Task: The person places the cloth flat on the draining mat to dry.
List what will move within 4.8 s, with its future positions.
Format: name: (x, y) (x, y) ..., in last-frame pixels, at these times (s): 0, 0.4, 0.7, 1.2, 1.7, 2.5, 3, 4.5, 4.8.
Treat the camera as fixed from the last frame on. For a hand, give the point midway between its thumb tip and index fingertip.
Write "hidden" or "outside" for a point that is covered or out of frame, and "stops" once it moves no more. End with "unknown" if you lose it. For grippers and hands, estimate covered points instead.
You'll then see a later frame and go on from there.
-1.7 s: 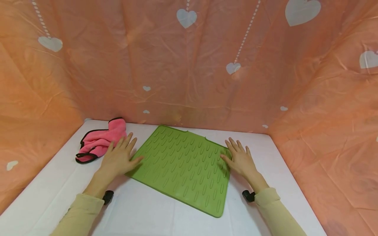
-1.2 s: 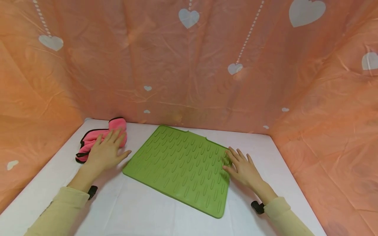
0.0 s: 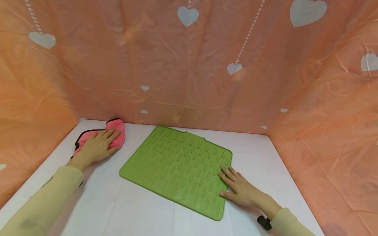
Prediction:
pink cloth with black trim: (99, 140) (100, 140) (99, 141) (101, 144) (108, 141) (156, 136) (177, 152) (174, 156) (174, 156)
left hand: (117, 139) (120, 141) (120, 142) (120, 138) (122, 125) (169, 123) (191, 144) (163, 146) (154, 153)

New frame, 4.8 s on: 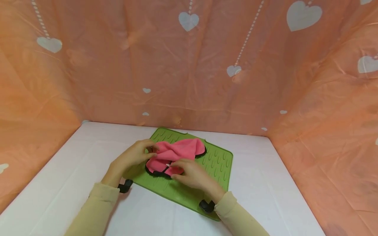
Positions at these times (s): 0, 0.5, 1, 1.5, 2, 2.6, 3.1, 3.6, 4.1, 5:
left hand: (155, 153) (155, 159) (155, 159) (151, 149) (150, 146) (147, 162) (148, 164) (152, 143) (157, 142) (159, 147)
right hand: (169, 172) (165, 177) (166, 175) (180, 168) (204, 164) (201, 191) (199, 189) (203, 152) (202, 145) (204, 148)

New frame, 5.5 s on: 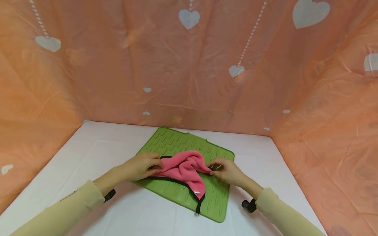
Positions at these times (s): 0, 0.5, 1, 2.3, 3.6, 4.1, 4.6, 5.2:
pink cloth with black trim: (180, 169) (178, 170) (175, 170) (176, 160) (180, 160) stops
left hand: (159, 172) (162, 166) (164, 156) (163, 133) (169, 135) (168, 135) (166, 135) (157, 144)
right hand: (206, 170) (204, 179) (205, 179) (213, 149) (216, 148) (216, 148) (217, 147) (209, 166)

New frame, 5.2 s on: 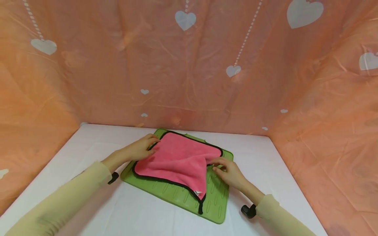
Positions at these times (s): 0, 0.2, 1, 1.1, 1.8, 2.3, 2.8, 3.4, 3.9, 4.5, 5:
pink cloth with black trim: (178, 162) (178, 162) (178, 162) (178, 162) (178, 160) (179, 157) (178, 167) stops
left hand: (156, 146) (152, 155) (140, 178) (140, 177) (136, 171) (136, 172) (133, 183) (133, 173) (134, 176) (134, 176) (136, 174)
right hand: (208, 166) (204, 176) (197, 200) (198, 200) (200, 197) (204, 180) (198, 199) (205, 185) (211, 169) (215, 153) (216, 155)

